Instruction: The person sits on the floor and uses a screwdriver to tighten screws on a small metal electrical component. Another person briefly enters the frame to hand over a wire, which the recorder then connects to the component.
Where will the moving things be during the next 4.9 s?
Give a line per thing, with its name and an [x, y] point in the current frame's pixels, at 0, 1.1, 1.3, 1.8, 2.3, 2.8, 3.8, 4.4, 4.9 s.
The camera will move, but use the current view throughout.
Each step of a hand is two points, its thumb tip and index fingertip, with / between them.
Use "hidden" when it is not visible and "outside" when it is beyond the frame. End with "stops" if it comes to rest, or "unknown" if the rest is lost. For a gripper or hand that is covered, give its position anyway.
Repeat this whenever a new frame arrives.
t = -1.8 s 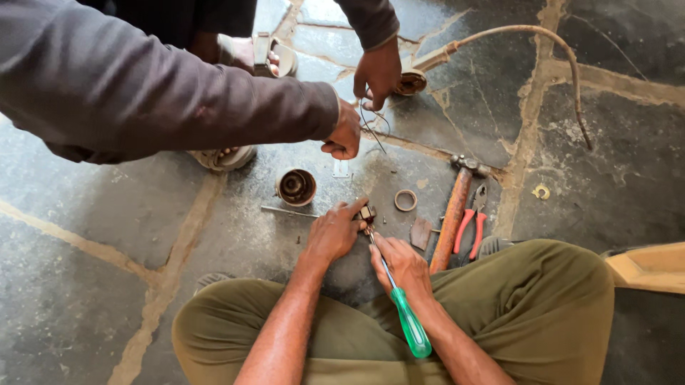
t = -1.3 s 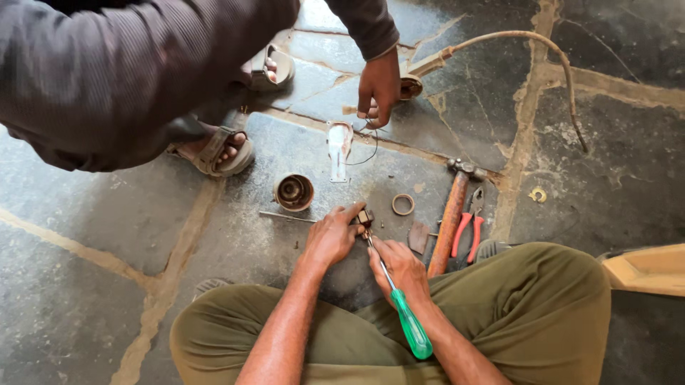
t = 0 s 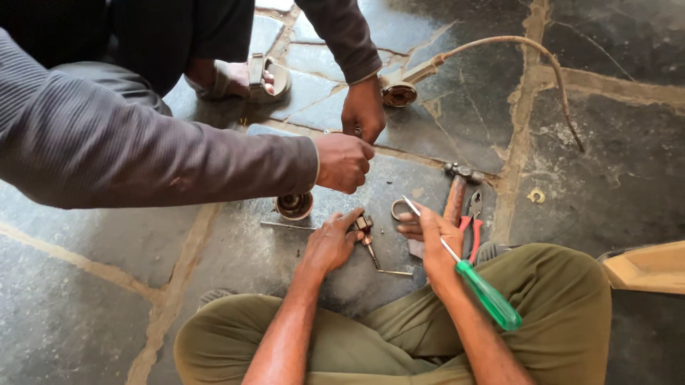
green-handled screwdriver: [466, 268] [403, 295] [402, 296] [400, 298] [399, 299] [399, 301] [393, 307] stops
right hand: [424, 213]/[409, 208] [369, 253]/[368, 248] [369, 253]/[369, 246] [369, 256]/[368, 248] [369, 257]/[370, 252] [369, 261]/[369, 252] stops

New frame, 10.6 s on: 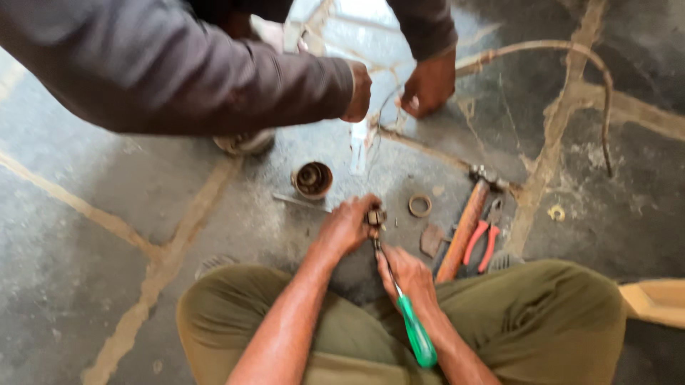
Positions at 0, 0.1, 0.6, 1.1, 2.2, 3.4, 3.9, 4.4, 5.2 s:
green-handled screwdriver: [405, 305] [406, 303] [403, 300] stops
left hand: [376, 231]/[377, 202] [374, 229]/[376, 203] [372, 217]/[374, 196] [368, 217]/[366, 192] [370, 222]/[369, 197] [370, 221]/[370, 198] [372, 222]/[369, 198] [372, 221]/[373, 197] [372, 218]/[375, 193]
right hand: [379, 257]/[382, 247] [381, 256]/[383, 248] [378, 250]/[381, 237] [374, 241]/[375, 231] stops

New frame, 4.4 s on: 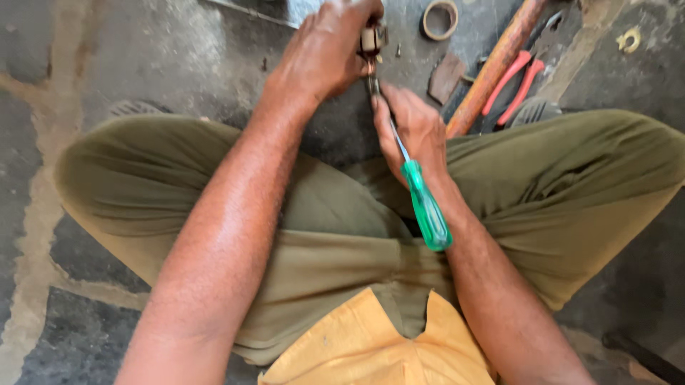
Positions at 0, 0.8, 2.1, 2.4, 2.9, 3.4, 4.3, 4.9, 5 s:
left hand: [372, 57]/[376, 13] [371, 53]/[380, 5] [370, 64]/[382, 10] [367, 66]/[380, 10] [371, 71]/[386, 5] [370, 70]/[385, 7] [370, 72]/[385, 16] [366, 71]/[383, 21] [363, 69]/[383, 19]

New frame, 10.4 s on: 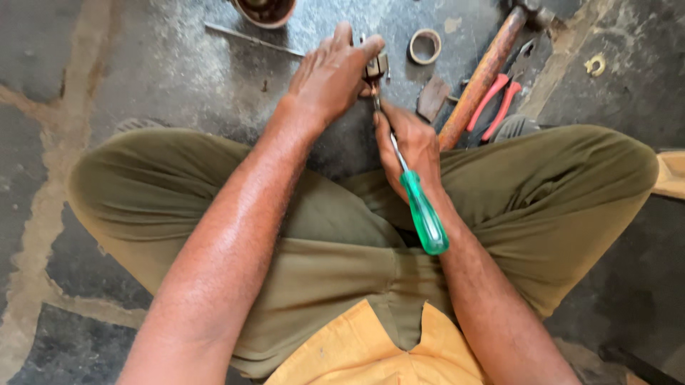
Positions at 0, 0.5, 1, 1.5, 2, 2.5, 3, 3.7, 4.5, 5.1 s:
left hand: [369, 88]/[380, 40] [369, 88]/[378, 43] [368, 89]/[379, 45] [367, 87]/[377, 46] [365, 85]/[372, 51] [365, 86]/[367, 54] [366, 82]/[374, 45] [368, 89]/[371, 51] stops

